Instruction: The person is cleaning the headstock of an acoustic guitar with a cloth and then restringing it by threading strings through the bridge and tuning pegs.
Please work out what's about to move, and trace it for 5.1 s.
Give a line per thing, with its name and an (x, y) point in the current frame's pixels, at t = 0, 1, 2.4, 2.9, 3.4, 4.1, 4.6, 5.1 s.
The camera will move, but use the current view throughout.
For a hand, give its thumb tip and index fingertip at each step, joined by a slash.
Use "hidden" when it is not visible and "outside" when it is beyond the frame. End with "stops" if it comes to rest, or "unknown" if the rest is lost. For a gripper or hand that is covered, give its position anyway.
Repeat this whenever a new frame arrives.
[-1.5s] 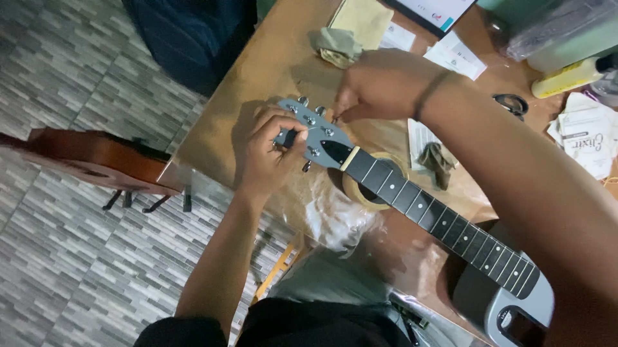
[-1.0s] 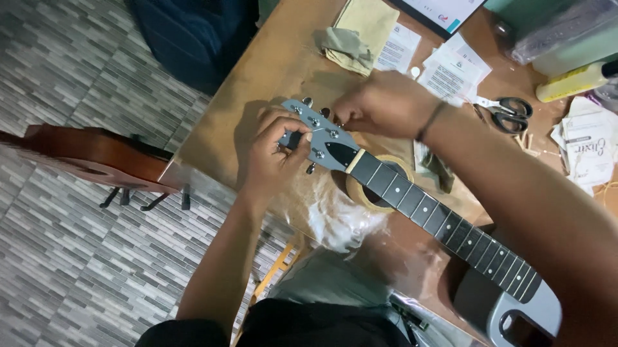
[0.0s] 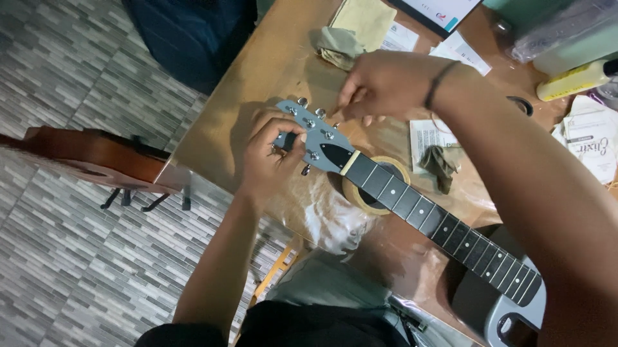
thin steel guitar string: hidden hidden (415, 187) (415, 187) (415, 187) (356, 156) (367, 159) (364, 158)
left hand: (303, 133)/(300, 134) (302, 133)/(301, 134) (304, 135)/(301, 131) (305, 135)/(302, 131) (304, 133)/(302, 131) (319, 132)/(320, 122) (332, 131)/(327, 140) (343, 59)/(347, 22)
right hand: (342, 114)/(343, 118) (343, 129)/(337, 127) (340, 127)/(347, 127) (338, 125)/(337, 130) (341, 129)/(337, 126) (361, 165)/(359, 151) (377, 163)/(380, 159) (371, 164)/(375, 163)

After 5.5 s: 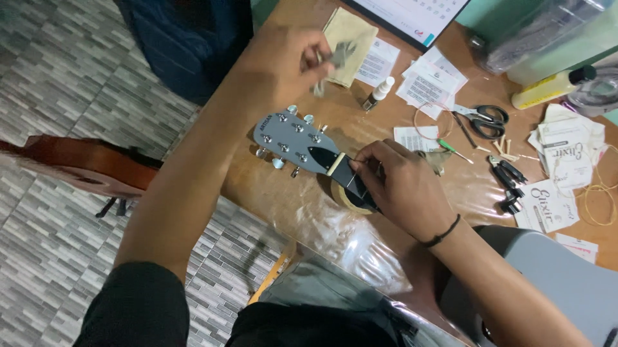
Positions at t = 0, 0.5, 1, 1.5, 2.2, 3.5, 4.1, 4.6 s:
small gray-green cloth: (334, 62) (337, 123) (331, 124) (331, 125) (325, 116) (317, 115) (317, 113) (314, 118)
thin steel guitar string: (352, 161) (352, 160) (351, 160) (352, 160) (394, 190) stops
left hand: (332, 70)/(328, 65) (338, 111)/(314, 124) (316, 133)/(327, 106) (314, 133)/(323, 107) (310, 128)/(310, 100) (302, 127)/(292, 100) stops
right hand: (357, 165)/(363, 164) (358, 164)/(360, 162) (355, 165)/(361, 165) (357, 163)/(359, 163) (336, 135)/(337, 134) (330, 133)/(333, 130) (331, 133)/(322, 127) (336, 141)/(332, 129)

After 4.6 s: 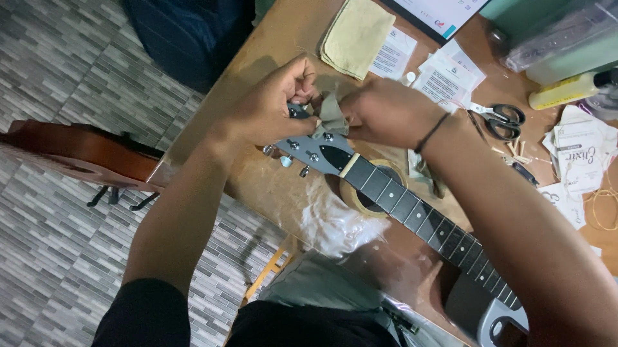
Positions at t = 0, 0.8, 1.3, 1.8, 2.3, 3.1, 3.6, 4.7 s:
thin steel guitar string: (410, 195) (410, 197) (412, 196) (409, 194) (411, 196) (413, 196) (412, 196) (452, 190)
left hand: (317, 123)/(304, 94) (314, 122)/(302, 94) (314, 125)/(302, 93) (313, 125)/(300, 91) (313, 125)/(298, 90) (314, 125)/(298, 92) (319, 127)/(300, 91) (316, 120)/(297, 77)
right hand: (348, 138)/(344, 126) (354, 114)/(355, 111) (355, 123)/(357, 121) (349, 121)/(344, 123) (352, 118)/(359, 129) (349, 120)/(355, 130) (347, 124)/(344, 118) (456, 202)/(457, 197)

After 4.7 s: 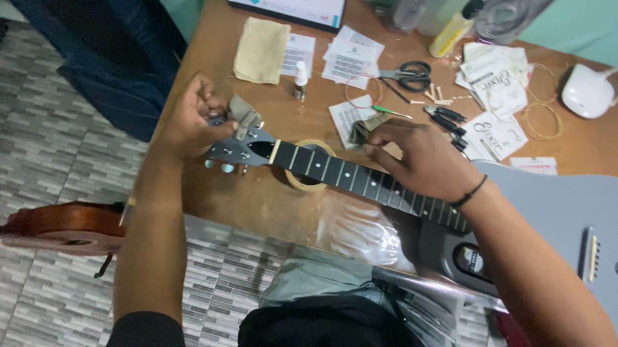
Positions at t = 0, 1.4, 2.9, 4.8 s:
small gray-green cloth: (243, 116) (253, 118) (254, 114) (347, 145)
thin steel guitar string: (367, 145) (300, 156) (275, 144) (592, 232)
left hand: (241, 127)/(211, 98) (237, 131)/(205, 105) (239, 129)/(209, 103) (350, 155)/(337, 131)
right hand: (366, 152)/(368, 148) (270, 131)/(263, 126) (293, 147)/(296, 146) (528, 260)/(533, 245)

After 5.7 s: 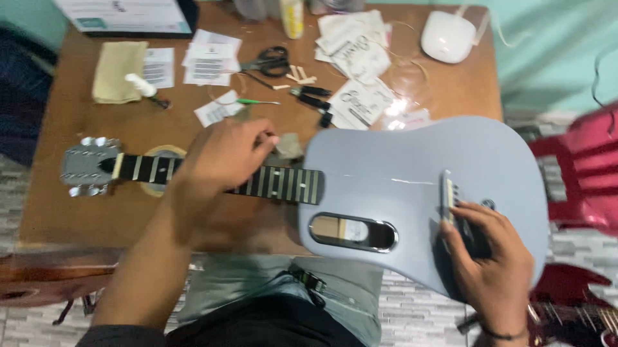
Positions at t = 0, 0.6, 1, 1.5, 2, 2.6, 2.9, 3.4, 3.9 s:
thin steel guitar string: (406, 181) (319, 174) (188, 173) (138, 169) (61, 164) (60, 128) (80, 141) (107, 159) (169, 143)
left hand: (274, 140)/(272, 144) (184, 165)/(173, 162) (100, 151)/(103, 150) (99, 149)/(94, 154) (95, 144)/(95, 152) (91, 155)/(105, 153) (99, 155)/(111, 155) (109, 146)/(132, 147) (131, 144)/(117, 142)
right hand: (447, 225)/(453, 210) (357, 189)/(353, 172) (281, 181)/(277, 166) (240, 172)/(243, 170) (131, 170)/(141, 163) (146, 128)/(157, 127) (161, 144)/(167, 140) (179, 160)/(185, 156) (230, 141)/(231, 142)

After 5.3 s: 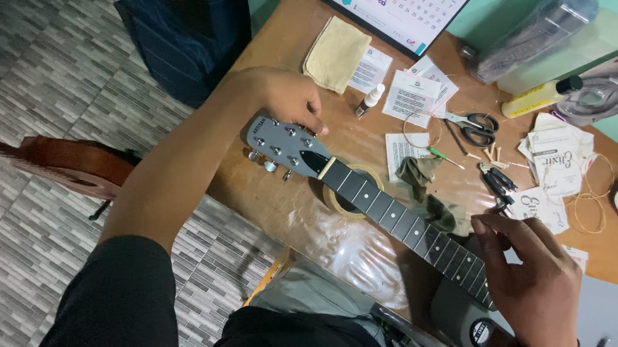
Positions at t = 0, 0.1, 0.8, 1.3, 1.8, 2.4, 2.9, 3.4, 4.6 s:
thin steel guitar string: (473, 217) (474, 218) (509, 234) (561, 271) (586, 330) (531, 289) (556, 296) (578, 314) (416, 198)
left hand: (329, 133)/(303, 137) (325, 132)/(310, 140) (328, 134)/(302, 117) (322, 140)/(302, 127) (319, 146)/(295, 121) (327, 149)/(304, 125) (333, 136)/(326, 115) (327, 135)/(322, 133) (324, 122)/(323, 98)
right hand: (483, 224)/(482, 224) (484, 225)/(483, 224) (519, 237)/(516, 241) (568, 274)/(574, 270) outside/(611, 335) (566, 327)/(561, 316) (567, 308)/(563, 299) (597, 341)/(589, 327) (426, 201)/(412, 195)

